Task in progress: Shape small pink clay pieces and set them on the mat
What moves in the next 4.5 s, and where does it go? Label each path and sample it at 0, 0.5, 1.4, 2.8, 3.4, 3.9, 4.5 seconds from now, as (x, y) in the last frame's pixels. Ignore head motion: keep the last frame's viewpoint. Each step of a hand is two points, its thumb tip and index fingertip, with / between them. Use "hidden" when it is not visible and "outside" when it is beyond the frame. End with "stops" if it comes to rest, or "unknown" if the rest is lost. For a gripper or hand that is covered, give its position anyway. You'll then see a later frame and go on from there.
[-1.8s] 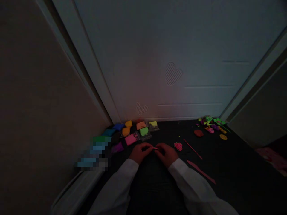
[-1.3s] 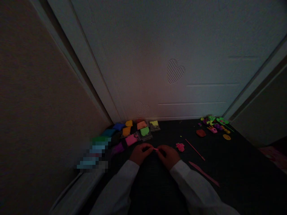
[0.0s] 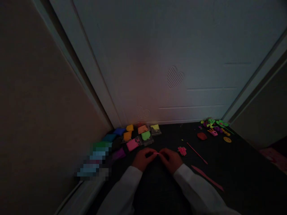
thin pink clay strip: (157, 153) (156, 154) (158, 153) (156, 168) (155, 168) (157, 164) (158, 163)
left hand: (156, 154)/(157, 153) (156, 155)/(157, 153) (155, 154)/(156, 151) (149, 147)/(150, 145) (144, 143)/(143, 150) stops
right hand: (160, 155)/(159, 154) (160, 156)/(159, 155) (161, 156)/(160, 155) (158, 172)/(160, 168) (157, 170)/(159, 168) (158, 168)/(158, 157) (156, 176)/(156, 159)

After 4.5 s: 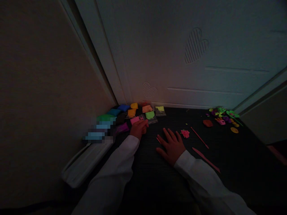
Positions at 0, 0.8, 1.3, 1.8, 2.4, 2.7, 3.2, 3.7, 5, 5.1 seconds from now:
right hand: (156, 151)/(157, 137) (154, 158)/(154, 142) (160, 144)/(163, 138) (159, 144)/(162, 141) (156, 151)/(158, 136) unknown

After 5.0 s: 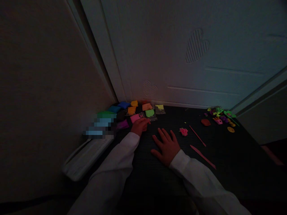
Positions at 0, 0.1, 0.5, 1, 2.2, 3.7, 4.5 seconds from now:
right hand: (154, 151)/(155, 136) (156, 147)/(158, 133) (157, 147)/(158, 131) (156, 150)/(154, 134) (155, 150)/(156, 133) (156, 146)/(159, 129) (156, 139)/(156, 137)

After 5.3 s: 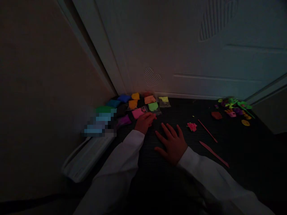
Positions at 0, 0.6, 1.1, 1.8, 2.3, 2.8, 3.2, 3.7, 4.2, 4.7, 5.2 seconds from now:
thin pink clay strip: hidden hidden hidden hidden (158, 135) (158, 135) (157, 135) (165, 132) (164, 129) stops
pink plastic clay knife: (214, 153) (214, 153) (214, 153) (214, 153) (214, 153) (214, 153) (213, 152) (194, 141) (177, 133) (174, 135) (172, 136)
left hand: (155, 115)/(156, 119) (155, 115)/(155, 119) (156, 115)/(155, 119) (155, 115)/(156, 119) (155, 115)/(156, 119) (161, 131)/(164, 125) (159, 137)/(160, 134) (166, 132)/(166, 131) (166, 130)/(165, 127) stops
right hand: (157, 149)/(157, 132) (156, 151)/(157, 132) (156, 148)/(158, 131) (156, 147)/(158, 131) (158, 141)/(160, 125) (208, 147)/(206, 140) (213, 151)/(210, 149) (195, 141)/(192, 137) (178, 137)/(174, 129) (174, 139)/(171, 132) (173, 140)/(171, 133)

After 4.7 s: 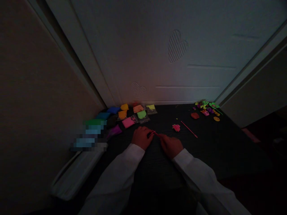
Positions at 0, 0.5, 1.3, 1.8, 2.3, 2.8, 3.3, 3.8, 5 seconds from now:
pink plastic clay knife: (161, 137) (160, 138) (160, 136) (158, 137) (162, 134) (164, 132) (167, 130) (167, 129) (168, 128)
tiny pink clay ball: hidden hidden (154, 128) (150, 128) (146, 127) (147, 126) (148, 126) (150, 126) hidden
left hand: (154, 134)/(154, 133) (154, 134)/(153, 133) (147, 129)/(149, 127) (150, 129)/(151, 128) (146, 124)/(146, 122) (147, 126)/(144, 126) (152, 129)/(152, 123) (151, 128)/(150, 124) (161, 136)/(162, 133)
right hand: (162, 140)/(159, 135) (161, 141)/(159, 136) (162, 140)/(158, 134) (161, 141)/(156, 136) (165, 138)/(161, 132) (166, 136)/(163, 130) (168, 134)/(165, 129) stops

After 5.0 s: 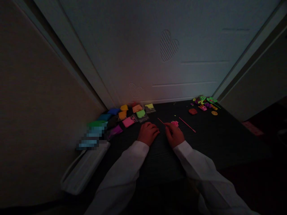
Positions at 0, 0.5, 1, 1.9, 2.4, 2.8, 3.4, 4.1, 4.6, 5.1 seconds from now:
pink plastic clay knife: (165, 124) (158, 132) (156, 134) (157, 136) (155, 134) (155, 135) (157, 131) (155, 137) stops
left hand: (160, 132)/(161, 130) (149, 131)/(149, 129) (147, 129)/(149, 129) (147, 131)/(150, 130) (147, 130)/(148, 128) (147, 133)/(148, 131) (148, 134)/(148, 133) (143, 131)/(147, 129) (142, 130)/(146, 128) (142, 129)/(145, 128)
right hand: (167, 129)/(164, 124) (161, 136)/(157, 132) (159, 138)/(154, 133) (158, 138)/(154, 134) (158, 139)/(155, 134) (158, 139)/(155, 135) (159, 135)/(157, 130) (157, 141)/(153, 136) (157, 141)/(155, 138) (156, 141)/(153, 138)

